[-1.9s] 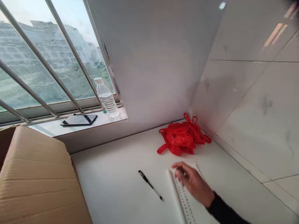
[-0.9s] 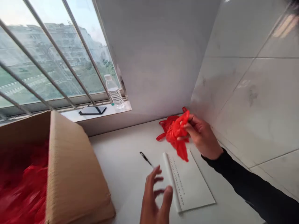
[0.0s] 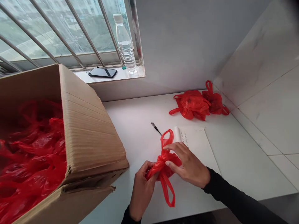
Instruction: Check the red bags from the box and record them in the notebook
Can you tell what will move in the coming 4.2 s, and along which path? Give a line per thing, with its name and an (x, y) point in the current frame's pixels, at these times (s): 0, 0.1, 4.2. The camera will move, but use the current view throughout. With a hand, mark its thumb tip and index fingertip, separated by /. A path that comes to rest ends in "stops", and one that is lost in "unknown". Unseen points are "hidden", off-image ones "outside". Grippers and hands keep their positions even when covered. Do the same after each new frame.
red plastic bag: (164, 167) (162, 169) (166, 160)
left hand: (160, 169)/(160, 172) (155, 170)/(158, 171) (167, 167)/(157, 168)
right hand: (170, 159)/(165, 152) (170, 155)/(169, 156) (180, 158)/(179, 165)

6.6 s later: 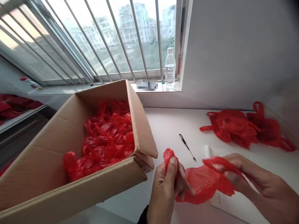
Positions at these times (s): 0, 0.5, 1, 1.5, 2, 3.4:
red plastic bag: (202, 182) (201, 187) (195, 191) (199, 184) (201, 188) (70, 99)
left hand: (175, 159)/(186, 179) (219, 213)/(211, 197) (217, 193)/(213, 197) (201, 176)/(204, 188) (189, 175)/(199, 162) (23, 73)/(56, 89)

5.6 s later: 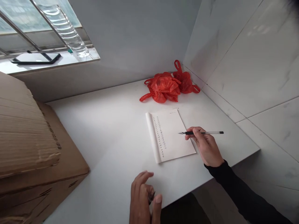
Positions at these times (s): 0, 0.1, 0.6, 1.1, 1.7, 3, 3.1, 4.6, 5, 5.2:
black and clear pen: (201, 133) (198, 131) (176, 135) (168, 127) (168, 129) (170, 130) stops
black pen cap: (152, 197) (158, 186) (163, 169) (161, 161) (162, 162) (163, 164) (163, 164) hidden (164, 164) (164, 164)
left hand: (157, 187)/(157, 194) (161, 184)/(161, 190) (167, 179)/(166, 185) (165, 177)/(166, 184) stops
right hand: (195, 129)/(188, 133) (192, 128)/(185, 132) (172, 148)/(169, 147) stops

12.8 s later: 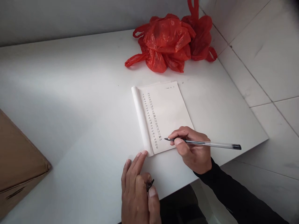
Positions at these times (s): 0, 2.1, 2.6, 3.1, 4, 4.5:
red plastic bag: (167, 35) (167, 35) (144, 28) (126, 77) (93, 171) (97, 170)
black and clear pen: (203, 143) (182, 59) (180, 67) (179, 76) stops
black pen cap: (150, 185) (175, 87) (181, 88) (187, 89) stops
right hand: (175, 140)/(170, 140) (179, 63)/(179, 87) outside unknown

